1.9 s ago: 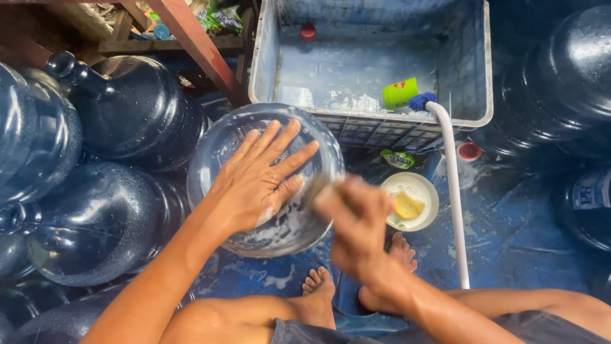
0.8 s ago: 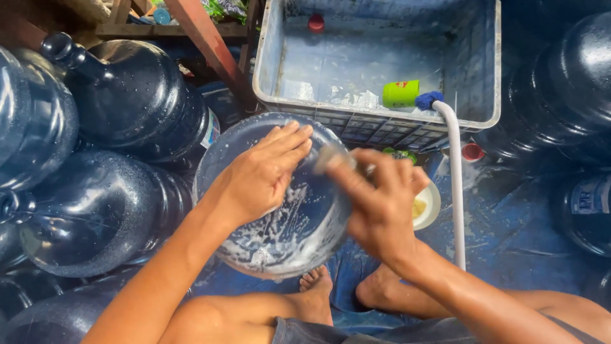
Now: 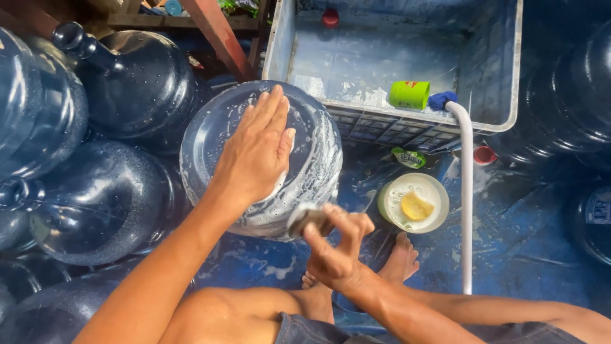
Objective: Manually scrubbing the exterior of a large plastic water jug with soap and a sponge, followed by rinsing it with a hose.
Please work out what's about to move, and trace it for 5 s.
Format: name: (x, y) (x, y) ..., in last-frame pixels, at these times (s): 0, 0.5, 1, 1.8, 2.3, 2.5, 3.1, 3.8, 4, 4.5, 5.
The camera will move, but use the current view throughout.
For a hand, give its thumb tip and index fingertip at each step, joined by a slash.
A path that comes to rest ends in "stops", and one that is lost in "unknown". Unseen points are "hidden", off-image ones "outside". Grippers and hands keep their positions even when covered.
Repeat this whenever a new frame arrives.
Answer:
large blue plastic water jug: (262, 161) (256, 164) (259, 164) (277, 170) (277, 172) (285, 180) (273, 186) (255, 168) (255, 166) (249, 163) (257, 167)
dark scouring pad: (307, 222) (328, 202) (338, 174) (363, 171) (309, 214) (335, 152) (311, 152) (302, 220) (338, 181) (288, 228) (340, 171)
left hand: (292, 129)/(283, 99) (278, 126)/(262, 99) (287, 134)/(283, 103) (310, 169)/(326, 141) (288, 141)/(307, 106) (288, 148)/(315, 103) (262, 140)/(301, 97) (288, 148)/(288, 107) (287, 143)/(283, 103) (278, 130)/(272, 97) (293, 152)/(292, 114)
right hand: (315, 235)/(302, 227) (327, 205)/(321, 201) (334, 202)/(336, 175) (370, 198)/(370, 170) (353, 254)/(306, 214) (348, 193)/(313, 165) (350, 184)/(304, 148) (306, 232)/(297, 222) (337, 205)/(338, 181) (304, 238)/(287, 236) (344, 195)/(346, 171)

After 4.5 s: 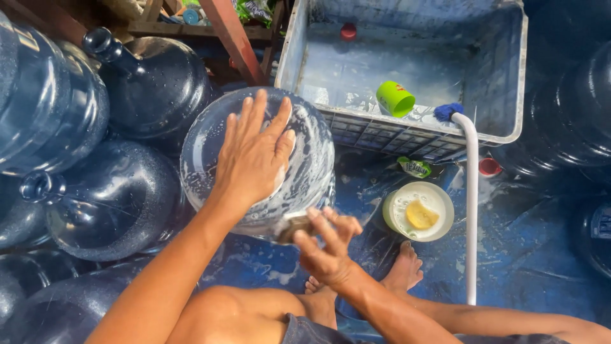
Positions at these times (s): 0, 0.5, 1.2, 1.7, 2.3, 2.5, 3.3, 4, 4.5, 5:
large blue plastic water jug: (259, 162) (266, 167) (279, 164) (288, 173) (285, 181) (291, 192) (295, 202) (294, 189) (262, 181) (264, 177)
dark scouring pad: (294, 227) (347, 173) (327, 220) (344, 166) (350, 153) (335, 192) (339, 127) (317, 110) (301, 176) (323, 215)
left hand: (288, 132)/(283, 101) (302, 154)/(301, 118) (316, 175)/(334, 145) (299, 175)/(332, 135) (293, 174)/(320, 156) (307, 188)/(327, 170) (314, 206)/(329, 181) (311, 192)/(325, 164) (275, 170)/(281, 129) (279, 170)/(286, 133)
right hand: (310, 237)/(293, 235) (349, 197)/(352, 173) (335, 234)/(324, 220) (375, 200)/(337, 165) (372, 190)/(345, 154) (366, 251)/(332, 194) (358, 153)/(330, 122) (365, 128)/(312, 113) (334, 190)/(294, 170) (332, 235)/(324, 216)

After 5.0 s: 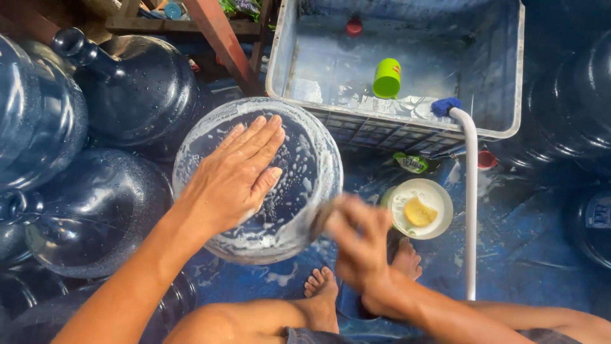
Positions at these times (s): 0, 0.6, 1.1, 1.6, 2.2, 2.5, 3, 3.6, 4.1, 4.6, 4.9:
large blue plastic water jug: (258, 180) (255, 159) (254, 157) (255, 168) (259, 177) (256, 185) (274, 193) (256, 172) (251, 187) (311, 203) (330, 192)
dark scouring pad: (323, 219) (307, 227) (339, 172) (331, 191) (338, 179) (350, 167) (284, 100) (318, 180) hidden hidden hidden
left hand: (274, 171)/(280, 130) (281, 143)/(276, 107) (280, 141)/(273, 105) (281, 163)/(287, 125) (291, 192)/(309, 158) (289, 205)/(310, 174) (308, 211)/(325, 186) (289, 186)/(305, 155) (237, 194)/(203, 119) (278, 163)/(260, 129) (288, 142)/(273, 120)
right hand: (332, 239)/(324, 220) (310, 230)/(304, 233) (341, 199)/(342, 175) (332, 213)/(329, 193) (345, 205)/(344, 181) (354, 199)/(354, 163) (311, 114)/(276, 97) (340, 213)/(319, 180) (398, 193)/(397, 176) (371, 176)/(375, 158) (395, 155)/(393, 145)

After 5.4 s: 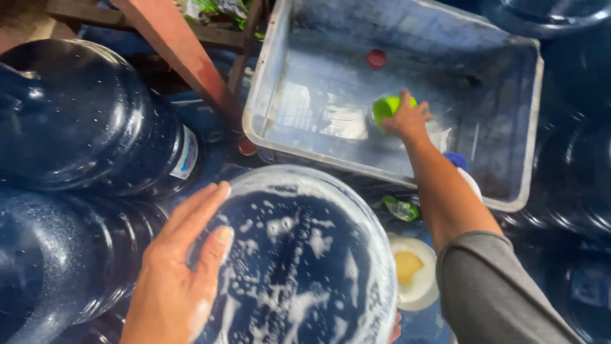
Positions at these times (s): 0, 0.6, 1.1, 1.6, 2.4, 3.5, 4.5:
large blue plastic water jug: (291, 263) (298, 292) (293, 297) (289, 293) (304, 286) (300, 272) (314, 276)
green plastic mug: (391, 111) (383, 132) (398, 186) (420, 124) (386, 131) (457, 194) (389, 141)
left hand: (227, 238)/(227, 195) (236, 245)/(239, 202) (230, 252)/(233, 209) (247, 262)/(232, 212) (259, 254)/(237, 207) (250, 288)/(227, 208) (302, 280)/(258, 201)
right hand: (386, 123)/(402, 93) (395, 144)/(386, 97) (382, 224)/(404, 161) (404, 130)/(435, 100) (410, 140)/(391, 101) (443, 230)/(477, 196) (406, 155)/(381, 119)

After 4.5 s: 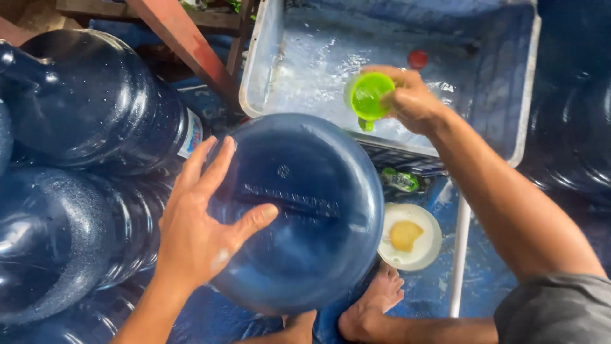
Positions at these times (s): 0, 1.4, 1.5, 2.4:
large blue plastic water jug: (289, 213) (342, 207) (355, 206) (325, 238)
green plastic mug: (372, 97) (434, 116) (443, 119) (458, 130)
left hand: (276, 216)/(232, 145) (245, 203)/(278, 196) (252, 207)/(282, 201) (176, 199)/(212, 203)
right hand: (388, 108)/(362, 73) (401, 129)/(450, 79) (432, 156)/(444, 84) (459, 149)/(502, 105)

